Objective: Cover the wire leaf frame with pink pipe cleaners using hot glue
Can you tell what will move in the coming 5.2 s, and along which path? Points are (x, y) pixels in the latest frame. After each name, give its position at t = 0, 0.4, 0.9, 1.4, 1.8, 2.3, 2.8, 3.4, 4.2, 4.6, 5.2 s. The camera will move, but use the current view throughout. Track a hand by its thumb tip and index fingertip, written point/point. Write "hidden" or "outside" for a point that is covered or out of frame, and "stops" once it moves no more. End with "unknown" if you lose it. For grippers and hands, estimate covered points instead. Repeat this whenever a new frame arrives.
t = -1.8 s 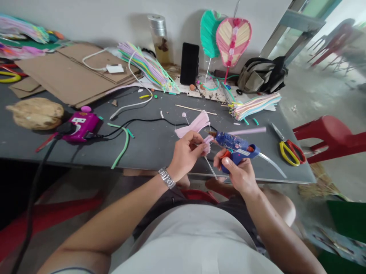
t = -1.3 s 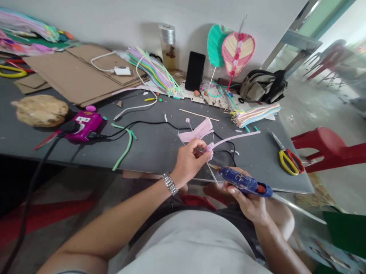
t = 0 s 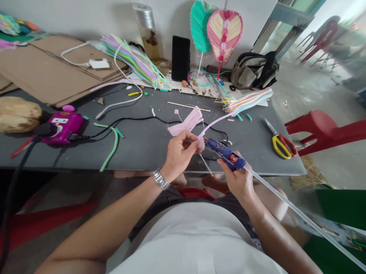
long pink pipe cleaner: (217, 120) (218, 120) (218, 121) (218, 121) (218, 121) (219, 122) (222, 124) (223, 124) (224, 124) (228, 130) (229, 133)

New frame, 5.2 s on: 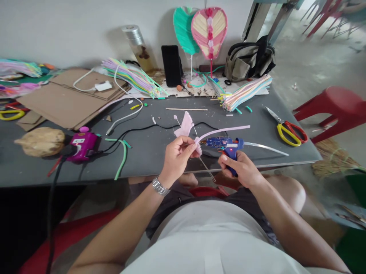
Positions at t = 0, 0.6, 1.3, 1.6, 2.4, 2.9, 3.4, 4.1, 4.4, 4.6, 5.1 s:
blue hot glue gun: (226, 145) (228, 145) (261, 137) stops
wire leaf frame with pink pipe cleaners: (186, 129) (185, 130) (180, 129) (184, 131) (187, 136) (187, 135) (186, 134) (182, 133) (181, 134) stops
long pink pipe cleaner: (223, 129) (220, 127) (215, 124) (204, 134) (200, 144) (199, 144) (200, 142) (216, 127) (214, 127) (213, 127) (206, 125)
left hand: (200, 143)/(195, 146) (200, 143)/(195, 147) (195, 141)/(189, 144) (200, 142)/(193, 142) (202, 145)/(200, 150) (201, 146)/(198, 154) (199, 147)/(195, 154) (200, 145)/(196, 151) (199, 145)/(196, 150) stops
right hand: (220, 155)/(224, 164) (222, 155)/(225, 164) (268, 139)/(267, 143) (213, 140)/(209, 139) (205, 139)/(207, 144) (203, 139)/(205, 144) (208, 142)/(201, 145) (203, 150)/(195, 145) (202, 149)/(194, 145) (202, 150)/(194, 146) (198, 146)/(195, 146)

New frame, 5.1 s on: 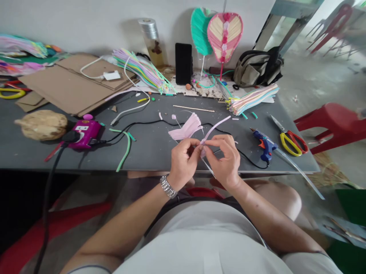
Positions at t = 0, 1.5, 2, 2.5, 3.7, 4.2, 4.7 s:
long pink pipe cleaner: (216, 126) (209, 126) (207, 137) stops
right hand: (207, 145)/(204, 145) (208, 146)/(207, 143) (207, 146)/(206, 143) (209, 146)/(210, 144) (211, 147)/(212, 143) (211, 149)/(214, 145) (209, 150)/(212, 148)

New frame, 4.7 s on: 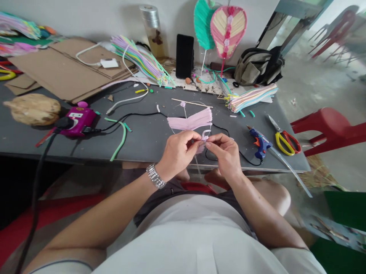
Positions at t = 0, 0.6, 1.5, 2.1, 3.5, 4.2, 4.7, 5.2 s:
wire leaf frame with pink pipe cleaners: (190, 125) (167, 122) (169, 129) (175, 126) (171, 130) (171, 132) (168, 128) (166, 135)
scissors with yellow and red handles: (284, 138) (284, 138) (284, 138) (284, 138) (284, 138) (284, 138) (284, 138) (291, 136)
long pink pipe cleaner: (205, 132) (191, 115) (178, 122) (172, 142) (183, 166) (174, 179) (175, 129) (174, 134)
left hand: (200, 142)/(201, 143) (179, 132)/(172, 134) (165, 143)/(163, 148) (169, 146)/(168, 150) (180, 153)/(182, 152) (181, 152)/(180, 153) (177, 156)/(176, 152) (173, 162)/(167, 179)
right hand: (205, 143)/(208, 142) (201, 148)/(206, 149) (189, 161)/(190, 166) (200, 162)/(197, 167) (201, 164)/(199, 167) (199, 166)/(196, 169) (196, 156)/(194, 160) (293, 142)/(295, 140)

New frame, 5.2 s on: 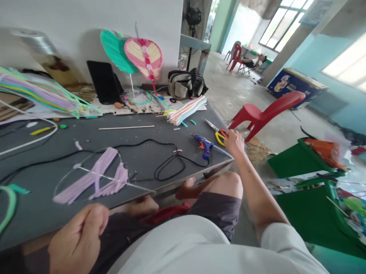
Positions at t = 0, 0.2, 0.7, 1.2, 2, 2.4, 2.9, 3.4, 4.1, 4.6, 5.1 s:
wire leaf frame with pink pipe cleaners: (94, 177) (94, 177) (94, 177) (91, 175) (85, 179) (82, 180) (87, 179) (74, 186) (74, 186) (74, 186) (99, 173)
scissors with yellow and red handles: (219, 134) (212, 143) (181, 185) (148, 206) (145, 204) (149, 203) (153, 201) (174, 198) (165, 203) (171, 203) (147, 210)
long pink pipe cleaner: (99, 174) (99, 174) (99, 174) (104, 160) (112, 162) (114, 162) (109, 159) (111, 160) (113, 160) (111, 161) (109, 163)
short pink pipe cleaner offcut: hidden hidden hidden hidden hidden hidden hidden (132, 148) (143, 153) (150, 156) (150, 156)
left hand: (102, 209)/(98, 235) (107, 207)/(104, 207) (109, 191)/(100, 200) (123, 181)/(126, 175) (118, 181)/(115, 185) (117, 181)/(114, 186) (108, 179)/(107, 182) (117, 161)/(122, 161) (107, 186)/(98, 188) (120, 161)/(123, 161) (101, 182)/(101, 179)

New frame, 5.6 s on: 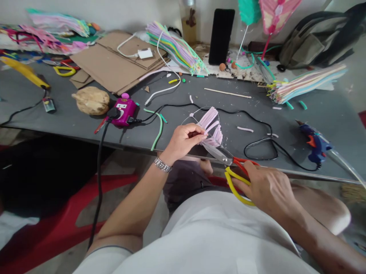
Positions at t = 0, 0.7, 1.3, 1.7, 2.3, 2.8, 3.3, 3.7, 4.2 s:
wire leaf frame with pink pipe cleaners: (207, 128) (207, 127) (203, 129) (203, 129) (203, 129) (237, 104) (257, 128) (249, 132) (251, 144)
scissors with yellow and red handles: (233, 167) (232, 166) (273, 173) (307, 163) (359, 150) stops
long pink pipe cleaner: (212, 126) (209, 124) (237, 107) (246, 123) stops
left hand: (207, 137)/(204, 138) (206, 136)/(203, 139) (227, 126)/(228, 122) (214, 131)/(212, 133) (215, 167)/(216, 169) (228, 167)/(229, 169) (252, 179)/(239, 189) (270, 174)/(260, 170) (281, 189)/(270, 186)
right hand: (231, 176)/(245, 173) (231, 174)/(247, 174) (265, 184)/(276, 190) unknown

